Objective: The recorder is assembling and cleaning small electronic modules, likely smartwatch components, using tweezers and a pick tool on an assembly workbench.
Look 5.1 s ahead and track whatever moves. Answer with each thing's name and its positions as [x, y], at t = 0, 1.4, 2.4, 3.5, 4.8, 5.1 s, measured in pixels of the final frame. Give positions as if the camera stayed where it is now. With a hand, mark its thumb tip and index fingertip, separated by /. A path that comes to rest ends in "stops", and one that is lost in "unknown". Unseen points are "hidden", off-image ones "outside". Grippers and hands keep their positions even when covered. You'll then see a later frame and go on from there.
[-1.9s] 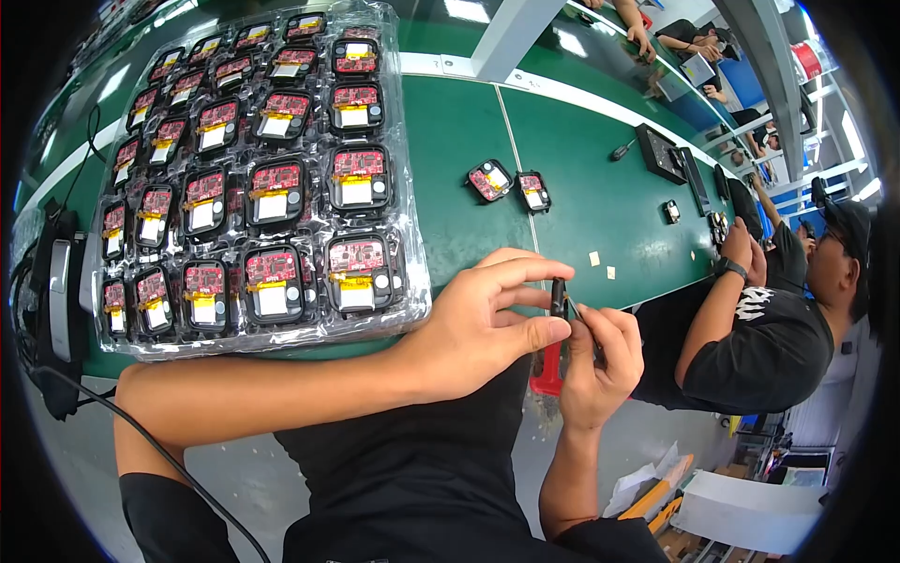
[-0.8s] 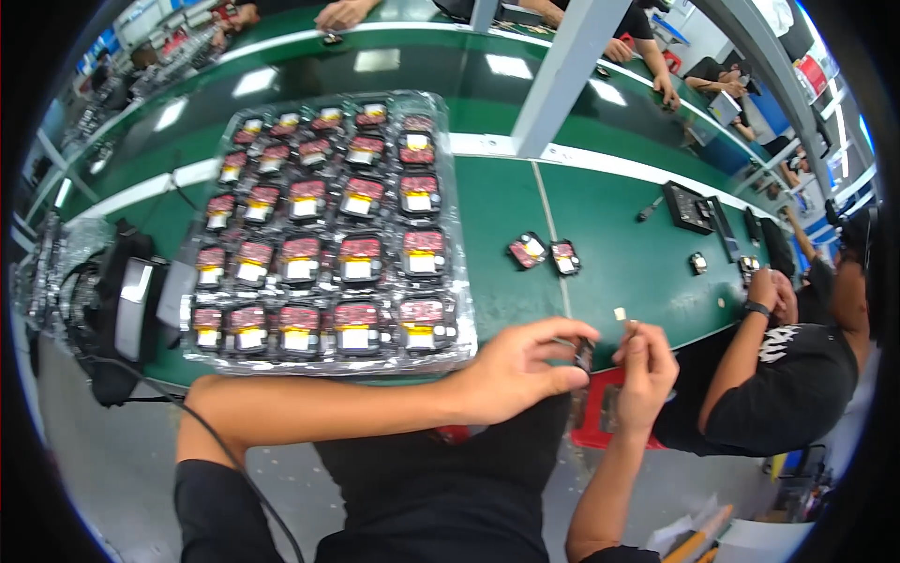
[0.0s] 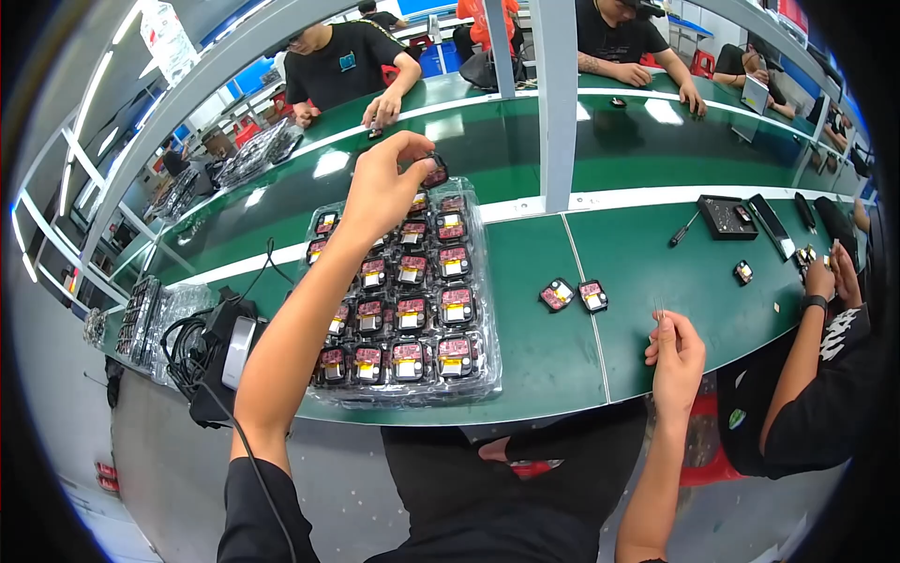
black smartwatch module with red circuit board: [433, 170] [448, 198] stops
metal tweezers: [660, 315] hidden [618, 299] stops
clear plastic compartment tray: [183, 318] [183, 318] [169, 333] [155, 226] [381, 291] [387, 292]
left hand: [431, 164]/[428, 150] [191, 418]/[188, 412] [153, 376]/[152, 375] [90, 306]/[101, 305] [295, 394]/[310, 402] [296, 410]/[311, 425]
right hand: [666, 315]/[654, 315] [670, 302]/[660, 296] [628, 303]/[617, 304] [625, 307]/[612, 306] [616, 308]/[605, 308] [615, 308]/[607, 304]

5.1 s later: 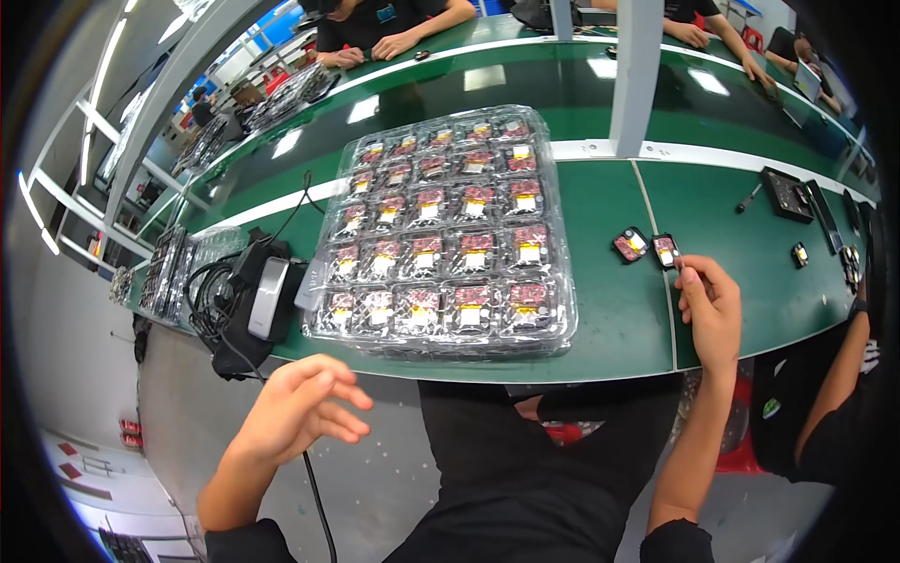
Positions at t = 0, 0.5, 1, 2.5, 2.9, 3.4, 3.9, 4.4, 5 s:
metal tweezers: [679, 265] [686, 251] hidden hidden [701, 275] stops
black smartwatch module with red circuit board: [802, 194] [802, 194] [802, 194] [802, 194] [802, 194] [803, 193] [807, 205] [728, 234] [728, 234]
left hand: [330, 366]/[347, 382] [278, 439]/[279, 433] [509, 444]/[502, 420] [534, 449]/[540, 429] [533, 455]/[542, 432] [526, 456]/[541, 437] [525, 450]/[535, 446] [538, 443]/[547, 423] [536, 371]/[543, 367]
right hand: [685, 267]/[676, 263] [695, 268]/[697, 246] [664, 264]/[687, 232] [668, 260]/[696, 226] [777, 236]/[799, 238] [805, 197]/[811, 185] [809, 213]/[810, 209] [567, 451]/[560, 441] [535, 380]/[534, 372]

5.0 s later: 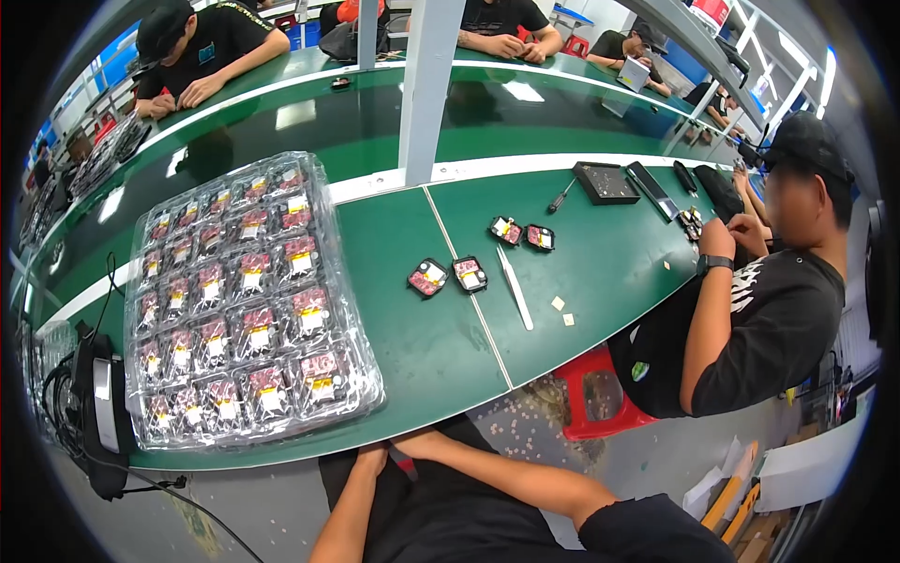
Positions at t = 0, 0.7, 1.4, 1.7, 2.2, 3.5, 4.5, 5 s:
metal tweezers: [515, 287] [515, 287] [515, 287] [515, 287] [515, 287] [515, 287] [522, 263] [528, 427]
black smartwatch module with red circuit board: [539, 238] [536, 234] [531, 249] [531, 249] [540, 249] [453, 425] [451, 461] [425, 451]
left hand: [380, 413]/[387, 406] [387, 419]/[388, 410] [385, 422]/[386, 414] [390, 427]/[388, 417] [403, 435]/[397, 424] [418, 437]/[412, 392] [388, 460]/[453, 413] [362, 458]/[421, 405]
right hand: [380, 425]/[377, 416] [547, 245]/[548, 216] [527, 262]/[539, 232] [527, 263]/[537, 231] [530, 261]/[541, 231] [450, 404]/[457, 383] [532, 269]/[544, 268] [521, 451]/[535, 409]

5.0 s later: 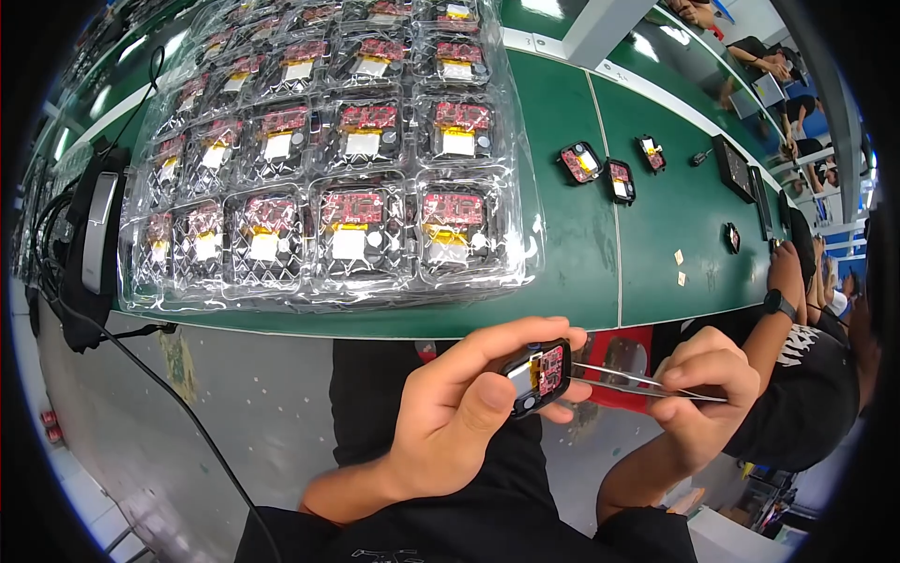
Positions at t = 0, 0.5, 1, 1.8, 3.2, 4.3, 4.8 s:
metal tweezers: [644, 384] [632, 366] [623, 380] [620, 381] [610, 357] [608, 385] [606, 416]
black smartwatch module with red circuit board: [537, 377] [536, 381] [529, 398] [528, 374] [519, 350] [513, 361] [503, 368]
left hand: [496, 381]/[551, 315] [494, 390]/[550, 318] [473, 388]/[557, 348] [500, 371]/[507, 340] [504, 367]/[525, 331] [498, 379]/[498, 344] [497, 387]/[479, 356]
right hand: [648, 413]/[669, 367] [650, 371]/[652, 351] [662, 383]/[648, 359] [640, 404]/[642, 373] [650, 370]/[633, 347] [622, 413]/[629, 377] [594, 482]/[641, 439]

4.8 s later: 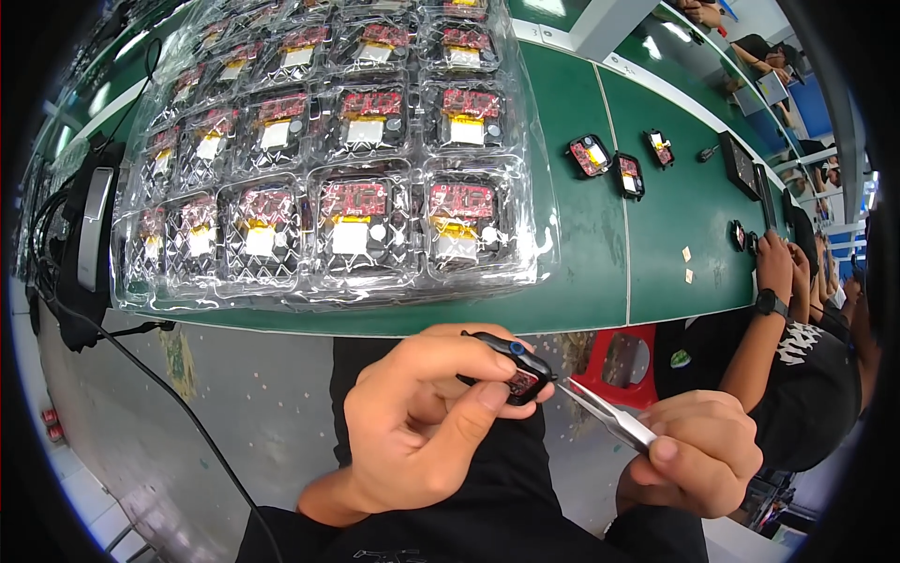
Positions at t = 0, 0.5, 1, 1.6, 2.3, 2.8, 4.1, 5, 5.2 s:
metal tweezers: [616, 417] [586, 413] [580, 401] [597, 376] [595, 383] [552, 413] [543, 384] [545, 364] [550, 359]
black smartwatch module with red circuit board: [512, 367] [494, 359] [502, 356] [499, 354] [498, 355] [482, 356] [483, 350] [476, 344] [478, 345]
left hand: [505, 386]/[487, 354] [489, 374]/[469, 343] [493, 374]/[487, 346] [495, 372]/[489, 345] [495, 368]/[494, 349] [471, 365]/[451, 342] [485, 367]/[469, 347] [483, 358]/[463, 293] [480, 359]/[458, 294]
right hand: [604, 484]/[652, 440] [576, 461]/[621, 447] [581, 457]/[621, 418] [622, 391]/[616, 366] [616, 408]/[618, 375] [547, 454]/[584, 448] [559, 405]/[568, 397] [548, 382]/[567, 374] [553, 372]/[573, 359]

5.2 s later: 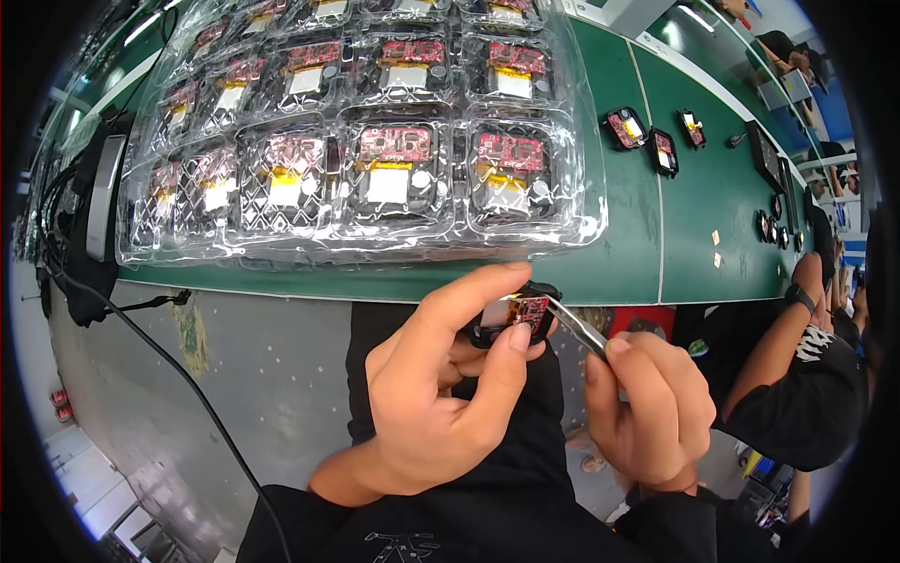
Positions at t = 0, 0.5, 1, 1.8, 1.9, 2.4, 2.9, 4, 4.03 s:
black smartwatch module with red circuit board: [513, 315] [515, 313] [516, 315] [517, 320] [514, 315] [515, 319] [523, 329] [541, 345] [535, 342]
left hand: [514, 330]/[495, 260] [518, 326]/[508, 262] [519, 328]/[509, 260] [505, 328]/[504, 262] [501, 327]/[500, 261] [498, 332]/[496, 263] [504, 345]/[510, 271] [524, 364]/[524, 279] [523, 365]/[525, 281]
right hand: [588, 349]/[612, 334] [584, 349]/[605, 332] [581, 346]/[605, 332] [582, 341]/[600, 328] [584, 341]/[603, 323] [598, 344]/[611, 319] [600, 342]/[613, 314] [603, 344]/[617, 329] [602, 344]/[617, 330]

